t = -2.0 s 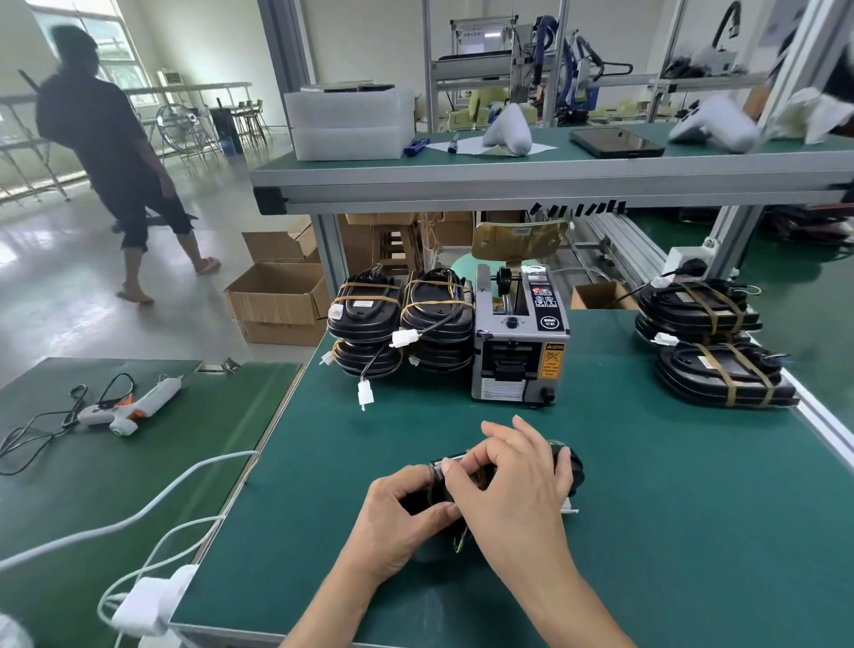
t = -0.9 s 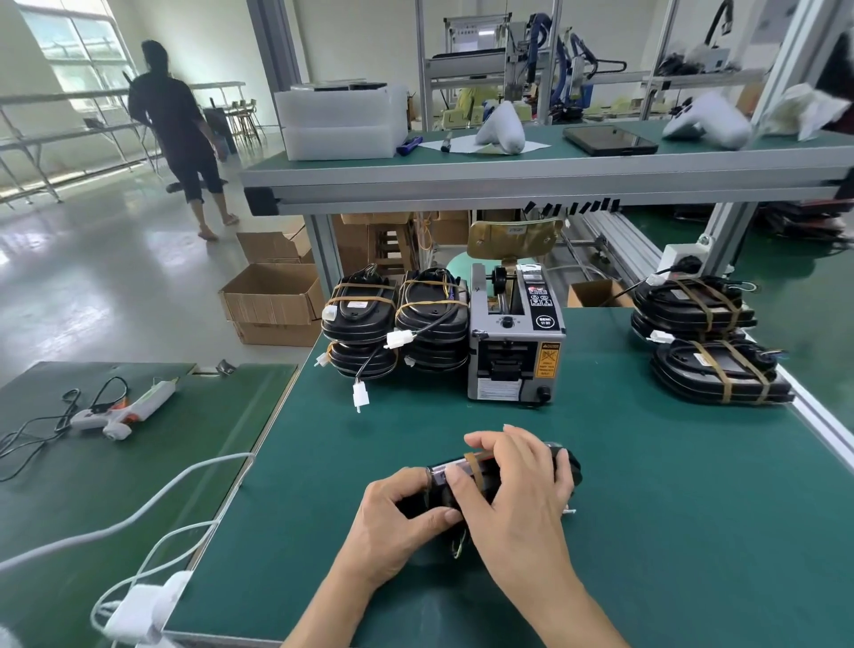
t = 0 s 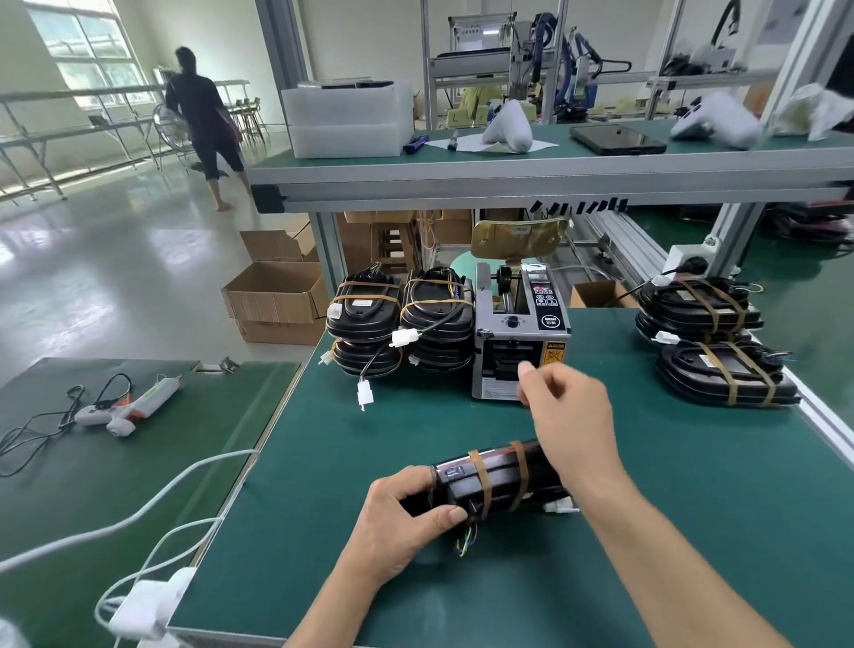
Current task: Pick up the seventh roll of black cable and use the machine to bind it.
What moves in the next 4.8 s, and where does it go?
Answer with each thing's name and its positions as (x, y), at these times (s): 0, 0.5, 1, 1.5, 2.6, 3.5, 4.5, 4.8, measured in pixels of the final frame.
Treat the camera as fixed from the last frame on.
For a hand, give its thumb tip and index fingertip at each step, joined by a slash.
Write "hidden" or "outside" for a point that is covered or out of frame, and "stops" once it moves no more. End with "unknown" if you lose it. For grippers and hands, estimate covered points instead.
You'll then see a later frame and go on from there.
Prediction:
black oval cable bundle with tan bands: (494, 482) (496, 481) (496, 480) (498, 481) (496, 478) (496, 479) (489, 465) (460, 485)
left hand: (464, 496)/(455, 472) (464, 498)/(455, 473) (463, 499)/(457, 468) (463, 496)/(456, 469) (463, 493)/(458, 470) (462, 494)/(456, 470) (459, 498)/(447, 445) (459, 509)/(449, 491)
right hand: (525, 367)/(528, 404) (518, 367)/(521, 363) (517, 359)/(523, 360) (556, 444)/(556, 449) (545, 446)/(545, 459) (549, 439)/(555, 450) (503, 406)/(512, 406) (404, 449)/(434, 429)

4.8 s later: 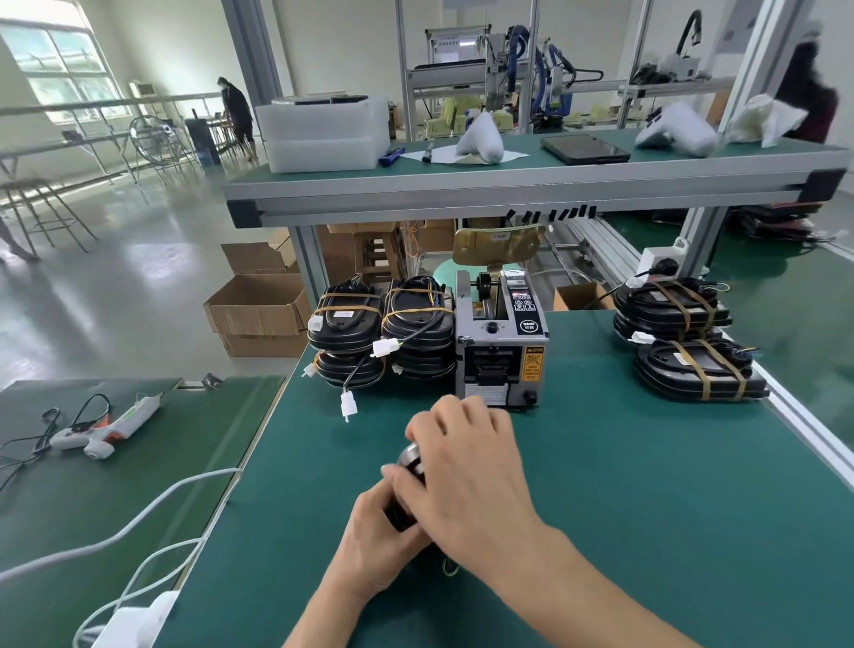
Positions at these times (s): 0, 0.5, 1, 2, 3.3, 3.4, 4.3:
right hand: (385, 459)/(416, 438) (514, 380)/(504, 381) (497, 369)/(497, 368) (467, 431)/(472, 446) (465, 434)/(467, 443) (463, 435)/(464, 441) (462, 432)/(472, 431)

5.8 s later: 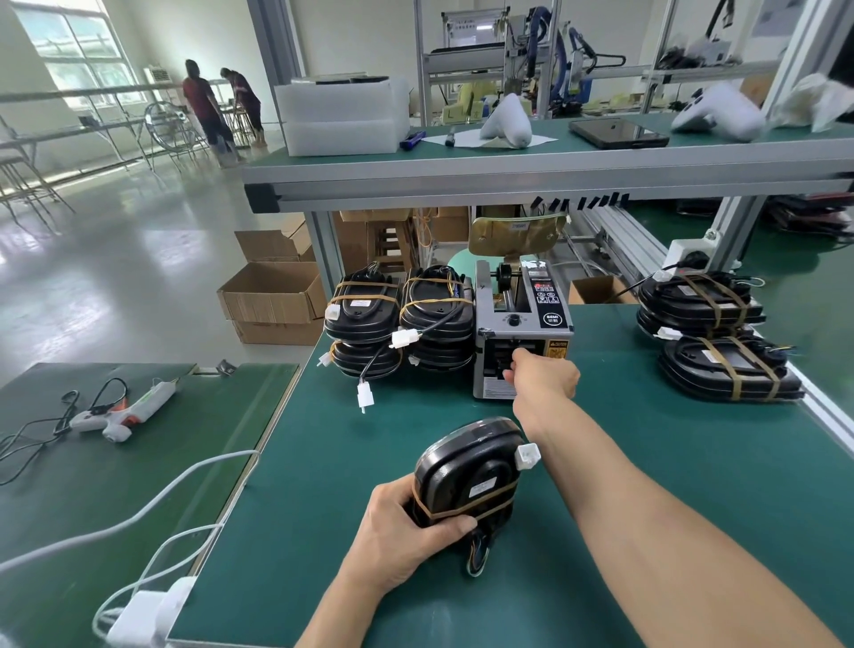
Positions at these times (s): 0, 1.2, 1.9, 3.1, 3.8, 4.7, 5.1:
black oval cable bundle with tan bands: (467, 478) (482, 472) (485, 473) (484, 472) (485, 473) (486, 469) (485, 463)
left hand: (476, 517)/(460, 497) (469, 512)/(454, 451) (468, 511)/(458, 469) stops
right hand: (518, 358)/(521, 360) (467, 413)/(470, 394) (490, 436)/(488, 449) (476, 445)/(486, 463) (478, 440)/(488, 457) (526, 366)/(516, 376) (523, 364)/(522, 366)

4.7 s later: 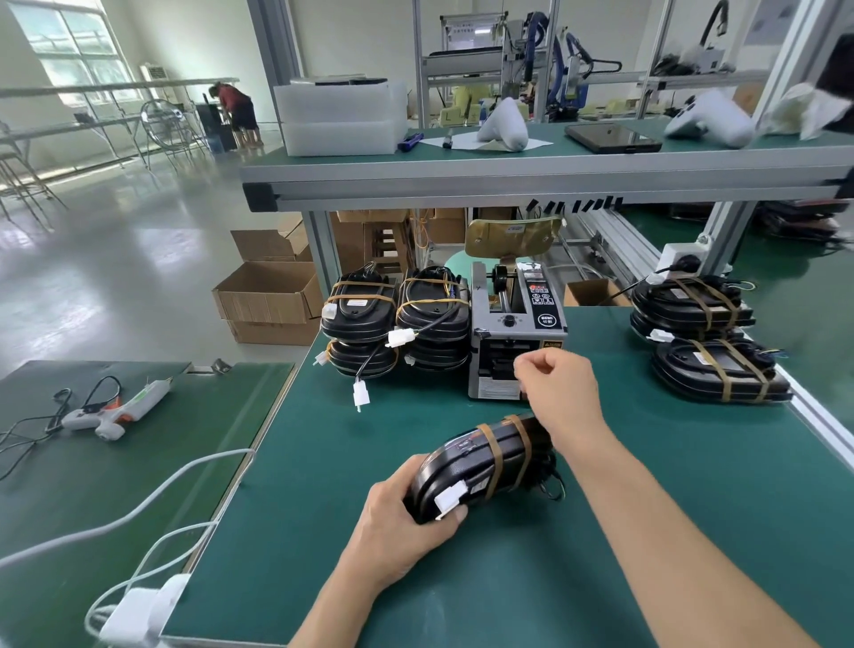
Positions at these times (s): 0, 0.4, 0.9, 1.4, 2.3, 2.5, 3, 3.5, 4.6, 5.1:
left hand: (458, 510)/(451, 469) (459, 507)/(448, 467) (458, 507)/(449, 471) (458, 507)/(450, 472) (458, 506)/(446, 476) (457, 507)/(446, 475) (457, 506)/(448, 470) (457, 507)/(448, 473) (467, 510)/(451, 447) (454, 494)/(440, 473)
right hand: (521, 366)/(511, 375) (518, 365)/(516, 366) (509, 359)/(513, 362) (523, 374)/(525, 380) (546, 414)/(549, 422) (540, 416)/(544, 423) (540, 408)/(541, 404) (538, 408)/(551, 419) (476, 400)/(497, 414) (523, 354)/(512, 362)

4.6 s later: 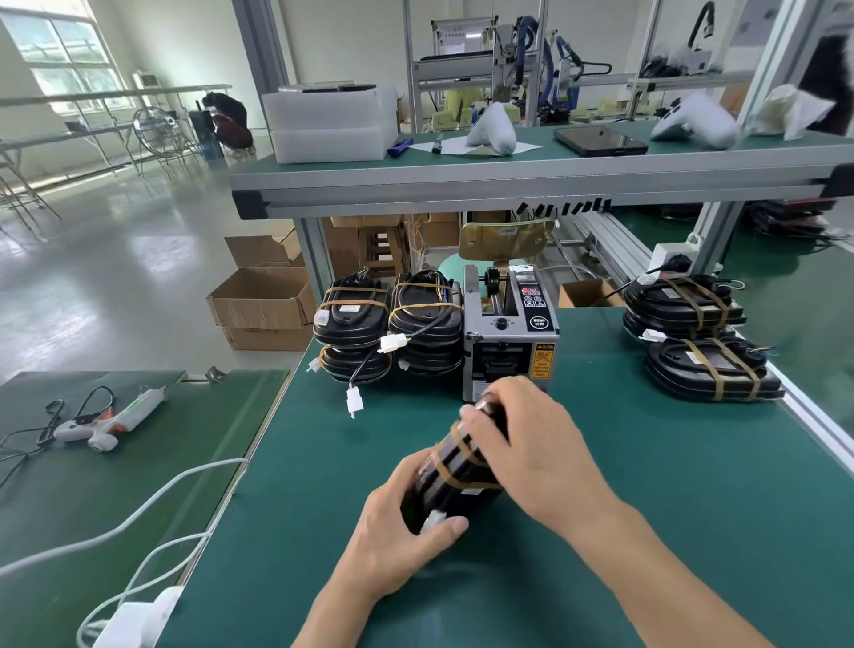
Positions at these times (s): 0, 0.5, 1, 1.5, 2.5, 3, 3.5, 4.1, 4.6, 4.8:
left hand: (461, 515)/(445, 452) (449, 499)/(435, 478) (449, 500)/(434, 480) (448, 499)/(434, 476) (448, 500)/(430, 481) stops
right hand: (467, 405)/(489, 419) (515, 357)/(505, 365) (510, 364)/(504, 366) (509, 355)/(501, 359) (489, 413)/(496, 431) (486, 414)/(490, 426) (482, 414)/(492, 425) (482, 413)/(496, 423) (480, 405)/(495, 392) (491, 405)/(493, 381)

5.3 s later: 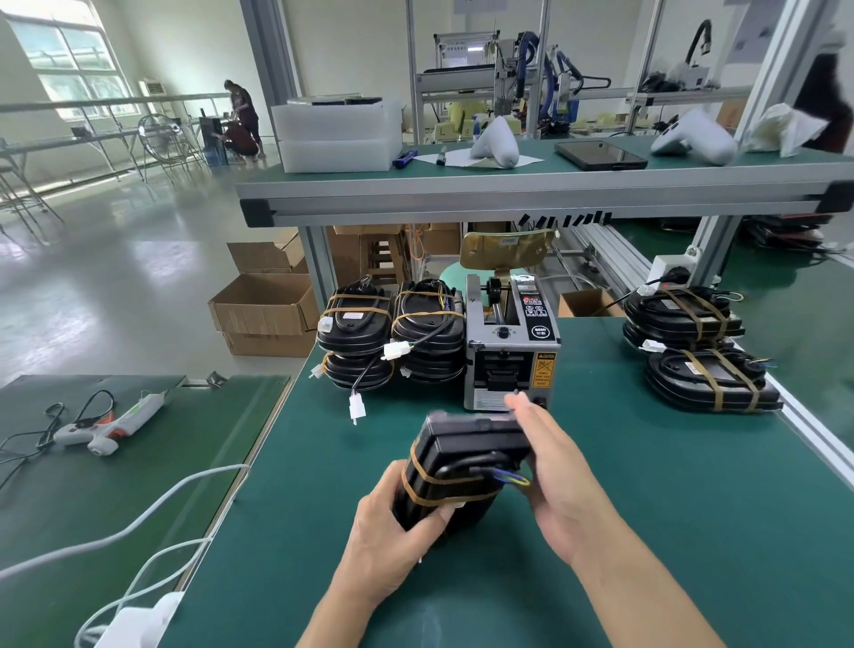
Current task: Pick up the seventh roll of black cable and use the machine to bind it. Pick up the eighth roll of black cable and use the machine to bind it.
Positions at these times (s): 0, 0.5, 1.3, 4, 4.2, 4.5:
black oval cable bundle with tan bands: (459, 473) (437, 489) (416, 462) (405, 455) stops
left hand: (447, 504)/(434, 486) (392, 464)/(406, 444) (349, 460)/(376, 443) unknown
right hand: (510, 398)/(494, 396) (476, 436)/(465, 431) (452, 469)/(460, 436) unknown

